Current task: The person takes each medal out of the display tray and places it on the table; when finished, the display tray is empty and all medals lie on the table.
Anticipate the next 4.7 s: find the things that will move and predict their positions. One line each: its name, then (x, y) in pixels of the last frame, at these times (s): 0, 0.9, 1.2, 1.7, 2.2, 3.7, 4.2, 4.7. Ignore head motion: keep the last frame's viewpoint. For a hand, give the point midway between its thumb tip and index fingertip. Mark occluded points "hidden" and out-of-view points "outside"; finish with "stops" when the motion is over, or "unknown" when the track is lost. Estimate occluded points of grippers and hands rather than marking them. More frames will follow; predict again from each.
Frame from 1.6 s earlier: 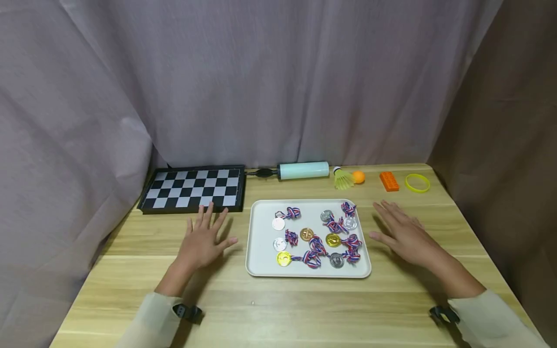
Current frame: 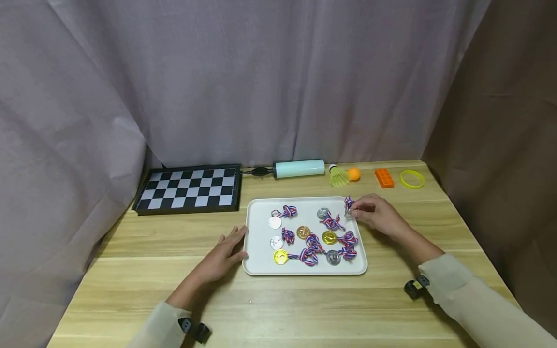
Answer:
silver medal with striped ribbon: (350, 214) (370, 203) (369, 203) (369, 205) hidden (369, 204) stops
silver medal with striped ribbon: (323, 214) (323, 214) (323, 214) (323, 214) (323, 214) (322, 213) (323, 213) (334, 203)
right hand: (360, 211) (382, 201) (380, 202) (380, 199) (369, 196) (330, 211) (332, 210) (341, 200)

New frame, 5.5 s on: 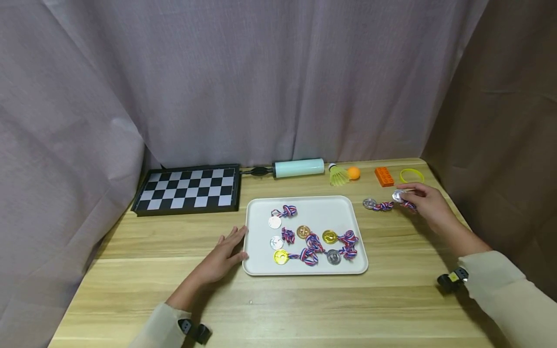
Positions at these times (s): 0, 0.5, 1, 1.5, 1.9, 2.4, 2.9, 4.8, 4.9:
gold medal with striped ribbon: (329, 236) (329, 236) (329, 236) (329, 236) (329, 236) (329, 236) (329, 237) (374, 221) (375, 221)
right hand: (404, 191) (410, 193) (409, 194) (408, 191) (392, 195) (355, 215) (336, 230) (379, 215) (381, 216)

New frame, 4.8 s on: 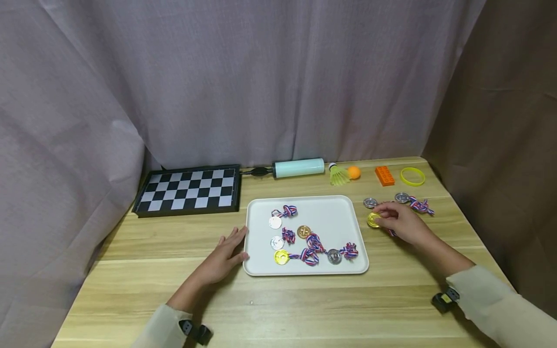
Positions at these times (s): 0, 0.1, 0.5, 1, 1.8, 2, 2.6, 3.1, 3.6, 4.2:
silver medal with striped ribbon: (334, 256) (334, 256) (334, 256) (334, 256) (334, 256) (334, 256) (333, 257) (333, 256) (336, 255) (346, 247)
right hand: (379, 215) (381, 215) (382, 218) (382, 219) (371, 220) (358, 227) (340, 247) (338, 254) (343, 255) (353, 242)

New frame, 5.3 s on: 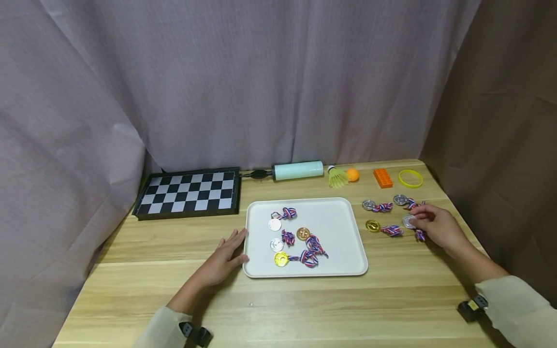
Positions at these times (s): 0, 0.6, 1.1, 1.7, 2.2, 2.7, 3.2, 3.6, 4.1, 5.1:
bronze medal with striped ribbon: (303, 234) (303, 234) (303, 234) (303, 234) (302, 234) (304, 235) (311, 232) (344, 231) (382, 247) (377, 247)
right hand: (416, 215) (418, 214) (387, 215) (328, 229) (312, 233) (314, 235) (322, 229) (353, 228) (388, 244) (380, 240)

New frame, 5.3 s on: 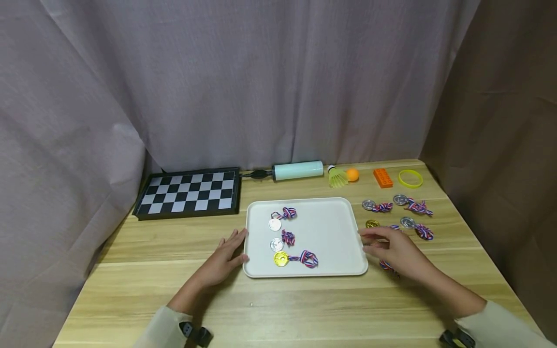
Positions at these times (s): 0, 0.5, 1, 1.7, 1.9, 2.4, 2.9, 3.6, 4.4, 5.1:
gold medal with striped ribbon: (281, 259) (281, 259) (280, 259) (281, 261) (282, 262) (284, 259) (309, 256) (405, 247) (404, 250) hidden
right hand: (369, 239) (329, 247) (288, 258) (289, 263) (290, 263) (291, 260) (315, 254) (406, 241) (410, 244) (379, 235)

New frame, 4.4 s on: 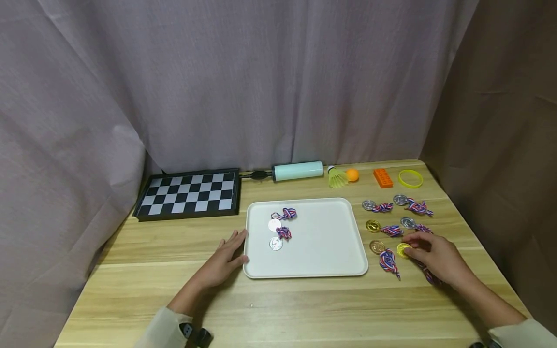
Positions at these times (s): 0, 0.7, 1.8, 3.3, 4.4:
silver medal with striped ribbon: (276, 244) (276, 244) (274, 247) (299, 246) (439, 257)
right hand: (411, 244) (379, 235) (284, 243) (307, 246) (448, 256)

